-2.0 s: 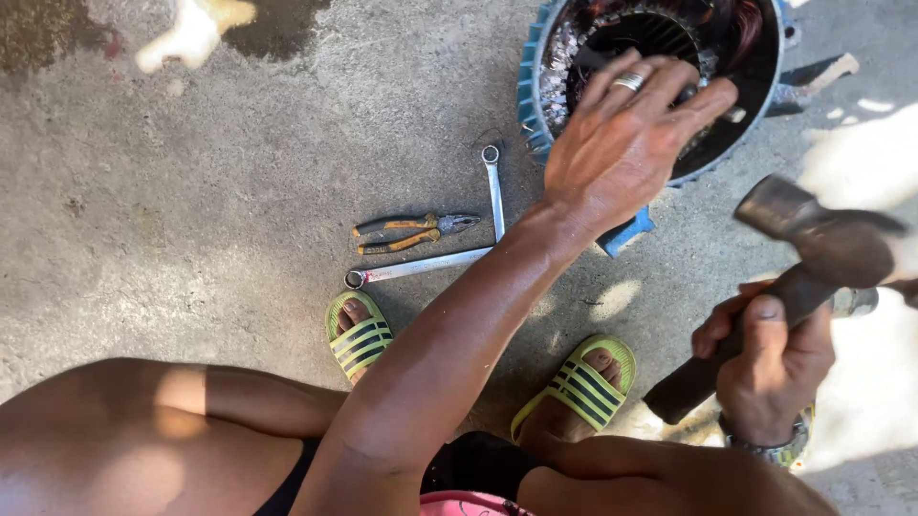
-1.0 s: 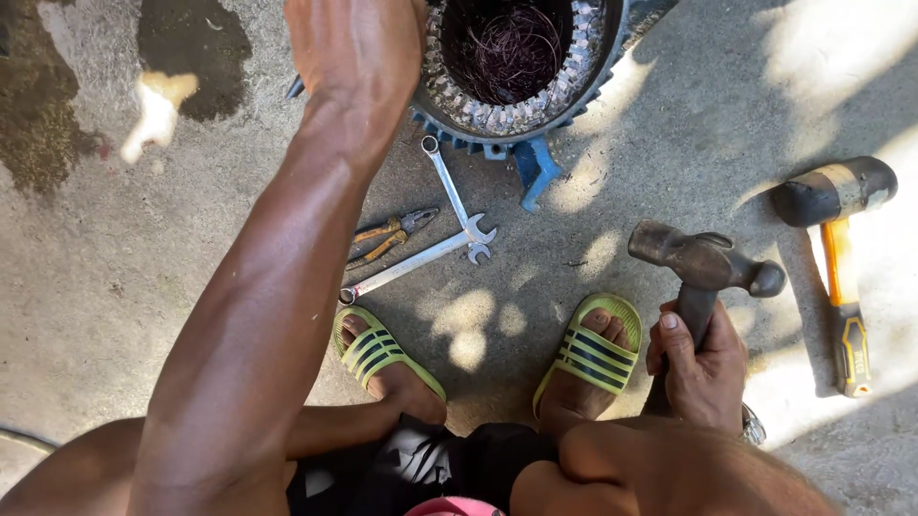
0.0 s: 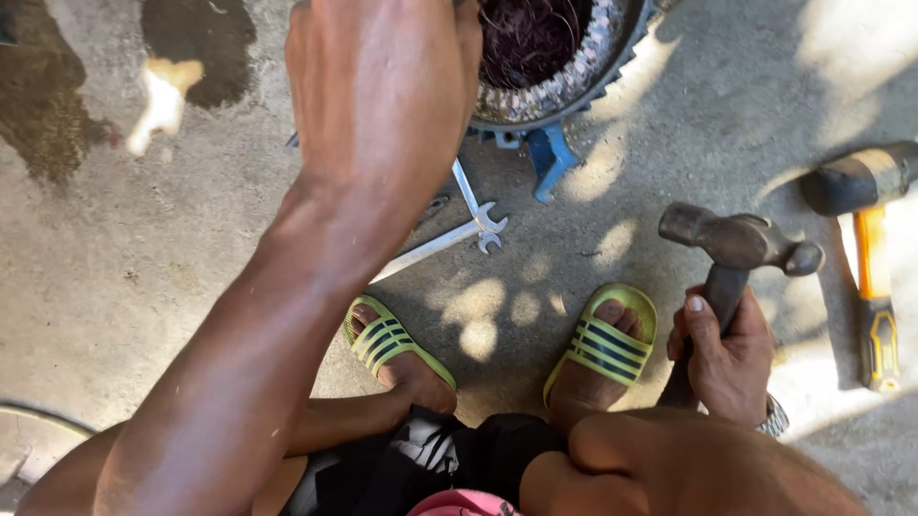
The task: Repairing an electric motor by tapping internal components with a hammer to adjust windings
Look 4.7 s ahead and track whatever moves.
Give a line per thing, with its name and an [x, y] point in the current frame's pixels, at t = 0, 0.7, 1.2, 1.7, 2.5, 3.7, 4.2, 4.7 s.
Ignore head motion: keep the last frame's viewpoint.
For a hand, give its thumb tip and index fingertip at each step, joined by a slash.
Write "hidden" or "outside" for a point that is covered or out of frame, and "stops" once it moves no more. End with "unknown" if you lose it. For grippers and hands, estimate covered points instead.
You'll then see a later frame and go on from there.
ball-peen hammer: [727, 280] [729, 282] [714, 275] [715, 278] [722, 294] [712, 278] [722, 271] [763, 251]
thin steel chisel: [359, 83] hidden hidden [323, 9] [602, 45] outside outside outside
right hand: [695, 304]/[694, 296] [697, 306]/[694, 303] [682, 300]/[680, 294] [684, 304]/[682, 300] [687, 314]/[684, 311] [680, 306]/[676, 302] [682, 296]/[682, 287] [696, 267]/[701, 251]

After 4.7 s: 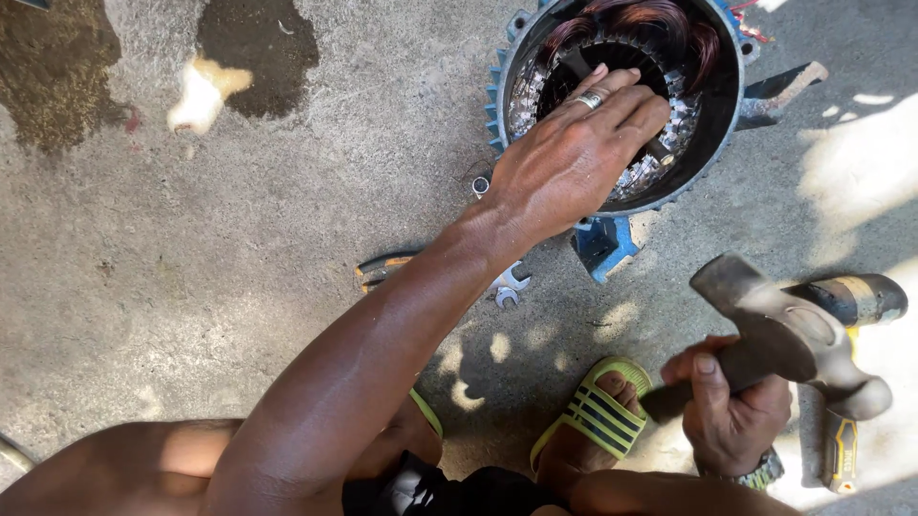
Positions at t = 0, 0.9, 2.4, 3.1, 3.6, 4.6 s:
ball-peen hammer: [767, 351] [735, 247] [725, 246] [724, 240] [773, 270] [783, 306]
thin steel chisel: [614, 105] [616, 102] [614, 101] [613, 98] [598, 96] [595, 94]
left hand: [626, 148]/[663, 113] [617, 138]/[664, 103] [605, 135]/[661, 95] [605, 137]/[656, 95] [605, 127]/[643, 88] [604, 119]/[646, 106]
right hand: [708, 355]/[713, 342] [682, 264]/[696, 269] [681, 258]/[679, 262] [674, 255]/[672, 286] [710, 277]/[709, 261] [717, 291]/[724, 279]

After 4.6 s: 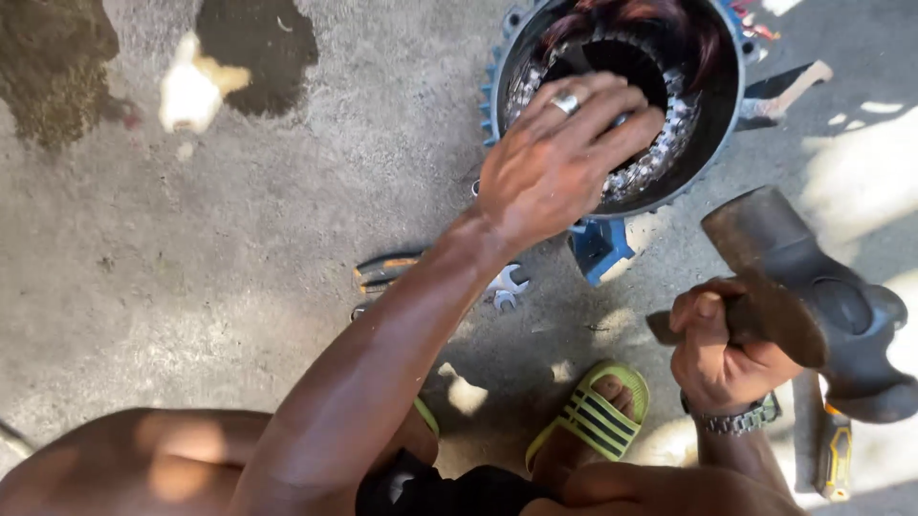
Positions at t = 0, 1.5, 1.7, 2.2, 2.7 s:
ball-peen hammer: [782, 312] [746, 312] [716, 260] [759, 323] [696, 247]
thin steel chisel: [600, 92] [615, 93] [618, 97] [608, 95] [615, 92]
left hand: [608, 118]/[652, 106] [615, 143]/[659, 115] [613, 143]/[661, 114] [614, 136]/[662, 112] [600, 133]/[655, 103]
right hand: [716, 295]/[724, 283] [683, 312]/[690, 298] [673, 276]/[678, 264] [692, 294]/[690, 280] [655, 269]/[668, 252]

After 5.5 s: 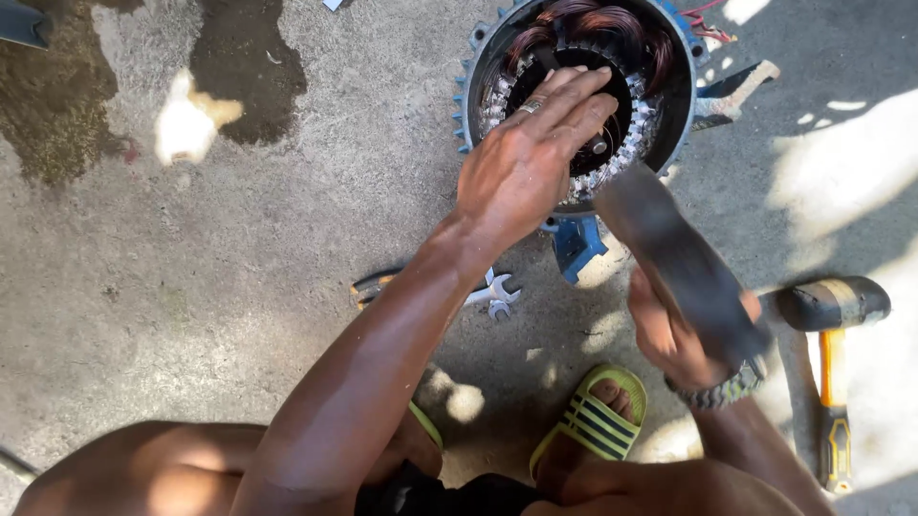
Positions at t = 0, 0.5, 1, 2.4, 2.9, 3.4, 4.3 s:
ball-peen hammer: [686, 275] [720, 369] [690, 336] [657, 262] [689, 282] [700, 339] [636, 228]
thin steel chisel: [574, 103] [575, 99] [584, 90] [588, 97] [587, 92] [586, 90] [592, 78]
left hand: [566, 132]/[609, 104] [579, 116]/[609, 92] [578, 136]/[619, 122] [581, 146]/[626, 119] [587, 130]/[632, 109] [581, 122]/[633, 103] [580, 124]/[627, 88]
right hand: [661, 277]/[653, 262] [737, 324]/[664, 282] [648, 323]/[637, 319] [673, 304]/[671, 291] [654, 307]/[663, 276] [647, 297]/[661, 293] [623, 259]/[654, 260]

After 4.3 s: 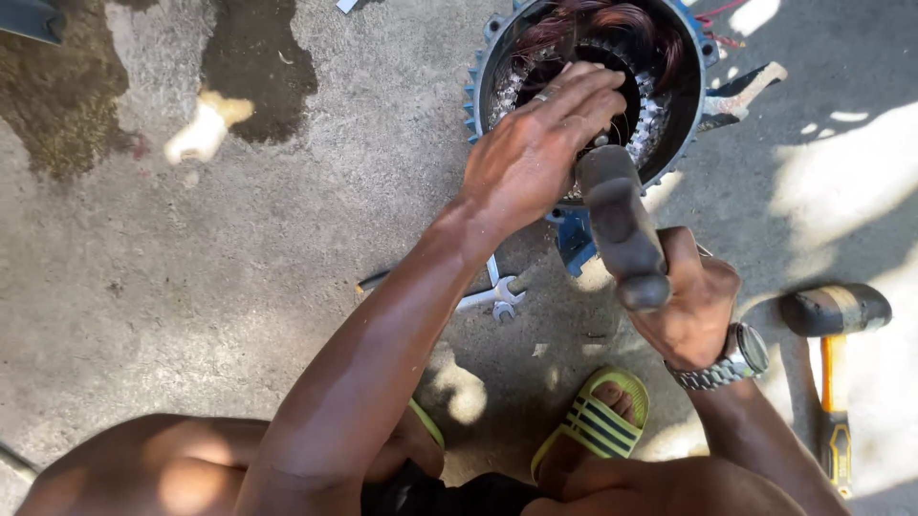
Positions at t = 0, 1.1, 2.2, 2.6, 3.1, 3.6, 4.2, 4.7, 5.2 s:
ball-peen hammer: [628, 236] [623, 229] [583, 419] [589, 413] [593, 418] [596, 413] [598, 405] [599, 414] [597, 399]
thin steel chisel: [584, 97] [581, 99] [524, 79] [453, 80] [456, 83] [488, 95] [443, 91] [452, 88] hidden
left hand: [574, 140]/[615, 107] [558, 143]/[606, 111] [520, 17]/[532, 20] [503, 57]/[486, 59] [486, 49]/[497, 61] [502, 95]/[504, 75] [515, 98]/[502, 81] [531, 104]/[515, 75] [602, 119]/[637, 106]
right hand: [617, 267]/[646, 267] [626, 247]/[645, 255] [586, 450]/[597, 425] [580, 439]/[604, 396] [583, 438]/[605, 401] [587, 433]/[603, 404] [588, 425]/[607, 391] [589, 434]/[603, 405] [587, 425]/[605, 393]

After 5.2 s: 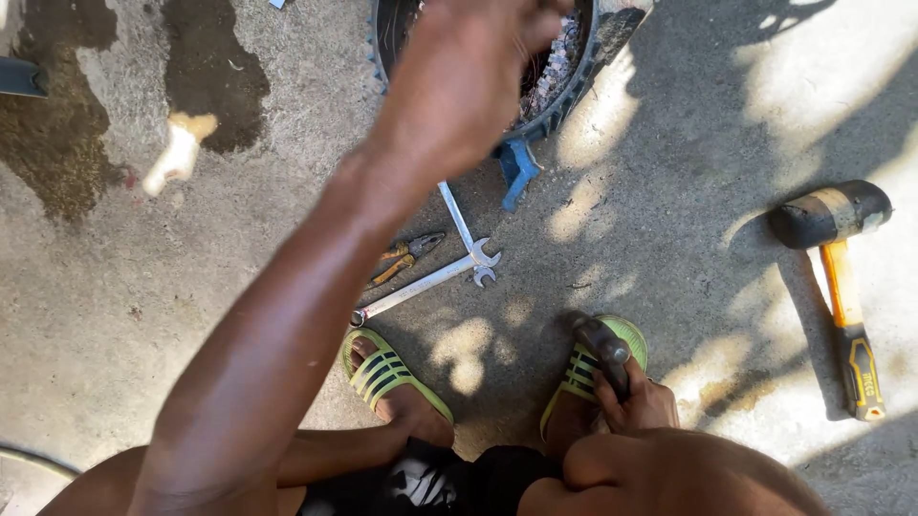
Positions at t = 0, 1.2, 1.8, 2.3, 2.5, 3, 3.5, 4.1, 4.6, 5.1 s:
ball-peen hammer: [610, 358] [700, 308] [703, 136] [701, 106] [678, 125] [684, 129] [663, 124] [762, 135] [741, 142] [725, 137]
thin steel chisel: hidden [527, 5] [532, 16] [529, 22] [529, 30] [544, 39] [542, 38] [540, 37] [548, 23] [541, 30]
left hand: [542, 45]/[575, 20] [528, 67]/[568, 8] [538, 67]/[552, 5] [530, 65]/[540, 2] [531, 69]/[545, 9] [531, 72]/[553, 12] [525, 59]/[541, 13] [537, 67]/[569, 27] [544, 61]/[573, 8] [534, 59]/[555, 5]
right hand: [601, 386]/[618, 351] [675, 339]/[678, 335] [654, 179]/[652, 160] [651, 148]/[644, 138] [637, 160]/[641, 150] [646, 168]/[645, 178] [641, 166]/[642, 169] [702, 160]/[700, 161] [680, 167]/[681, 166] [674, 168]/[665, 167]

